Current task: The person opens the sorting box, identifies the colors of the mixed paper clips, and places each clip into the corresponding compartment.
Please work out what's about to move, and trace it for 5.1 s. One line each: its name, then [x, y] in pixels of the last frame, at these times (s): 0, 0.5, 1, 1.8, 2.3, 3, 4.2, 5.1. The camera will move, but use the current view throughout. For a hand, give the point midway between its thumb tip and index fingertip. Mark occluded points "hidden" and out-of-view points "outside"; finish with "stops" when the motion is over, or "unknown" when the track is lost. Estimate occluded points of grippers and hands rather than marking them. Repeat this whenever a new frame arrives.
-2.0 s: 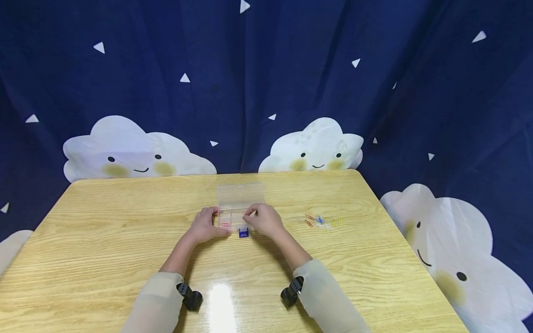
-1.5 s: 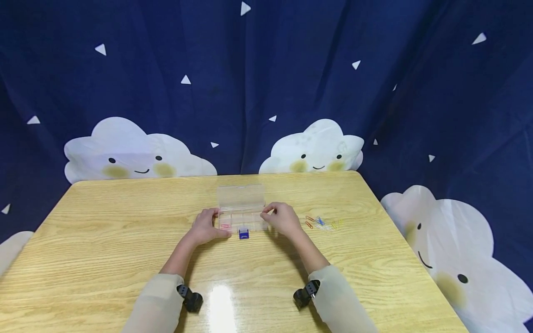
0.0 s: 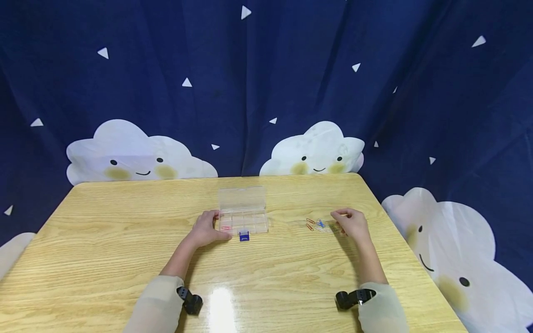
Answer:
yellow paper clip: [337, 224] [337, 224] [337, 224] [335, 222] [326, 220] [313, 213] [291, 212] [276, 213]
right hand: [335, 213] [346, 222] [344, 227] [343, 225] [333, 220] [319, 213] [298, 210] [282, 213]

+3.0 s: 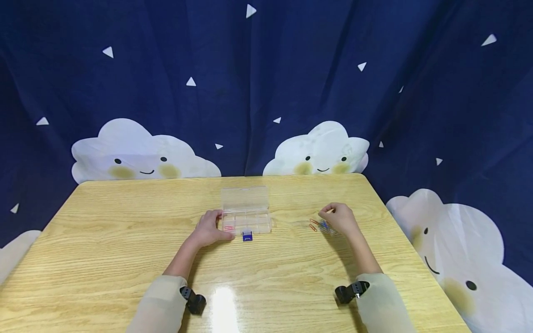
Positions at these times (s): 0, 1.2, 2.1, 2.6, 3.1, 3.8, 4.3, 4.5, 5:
yellow paper clip: [316, 214] [295, 212] [280, 214] [273, 215] [265, 218] [256, 222] [251, 223] [249, 223] [245, 223]
right hand: [323, 213] [301, 211] [286, 213] [280, 215] [271, 219] [262, 222] [257, 224] [256, 224] [251, 223]

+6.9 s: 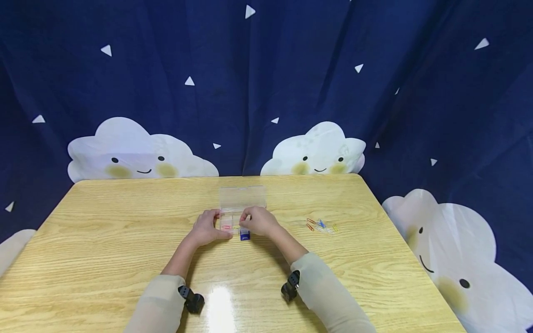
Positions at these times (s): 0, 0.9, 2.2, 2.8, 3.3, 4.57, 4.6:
yellow paper clip: [333, 232] [333, 232] [333, 232] [333, 232] [333, 232] [324, 224] [324, 223]
right hand: [244, 224] [265, 217] [318, 218] [337, 226] [339, 231] [329, 223] [329, 222]

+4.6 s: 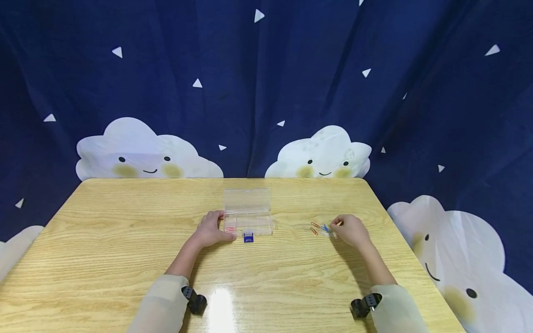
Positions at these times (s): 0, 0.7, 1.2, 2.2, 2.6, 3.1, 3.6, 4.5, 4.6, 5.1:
yellow paper clip: [328, 227] [305, 222] [292, 221] [267, 221] [257, 222] [247, 222] [245, 225] [242, 226] stops
right hand: [333, 226] [310, 221] [296, 220] [272, 222] [262, 222] [253, 224] stops

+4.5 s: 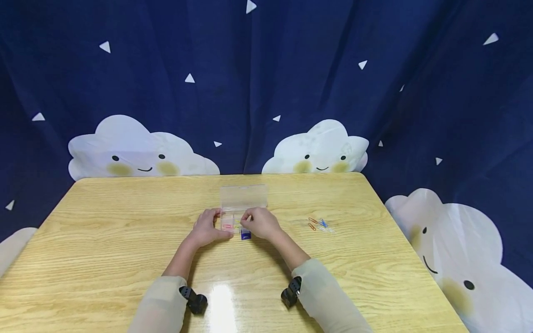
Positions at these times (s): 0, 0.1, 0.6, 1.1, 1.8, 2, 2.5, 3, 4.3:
right hand: [244, 223] [244, 222] [246, 221] [267, 214] [296, 214] [304, 215] [316, 219] [331, 224] [335, 232]

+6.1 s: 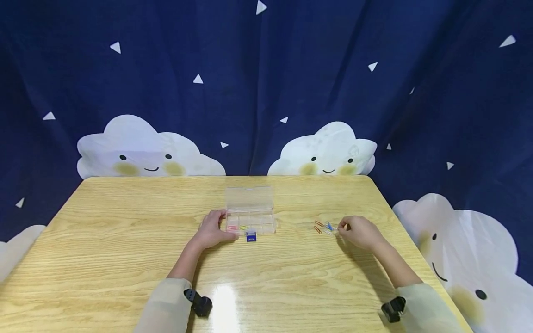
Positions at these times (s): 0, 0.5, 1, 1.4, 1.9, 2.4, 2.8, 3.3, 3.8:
white paper clip: [336, 230] [331, 228] [324, 227] [317, 224] [307, 223] [294, 221] [285, 221] [277, 221] [270, 221]
right hand: [341, 230] [336, 229] [329, 228] [322, 225] [313, 223] [300, 222] [291, 222] [283, 222] [276, 222]

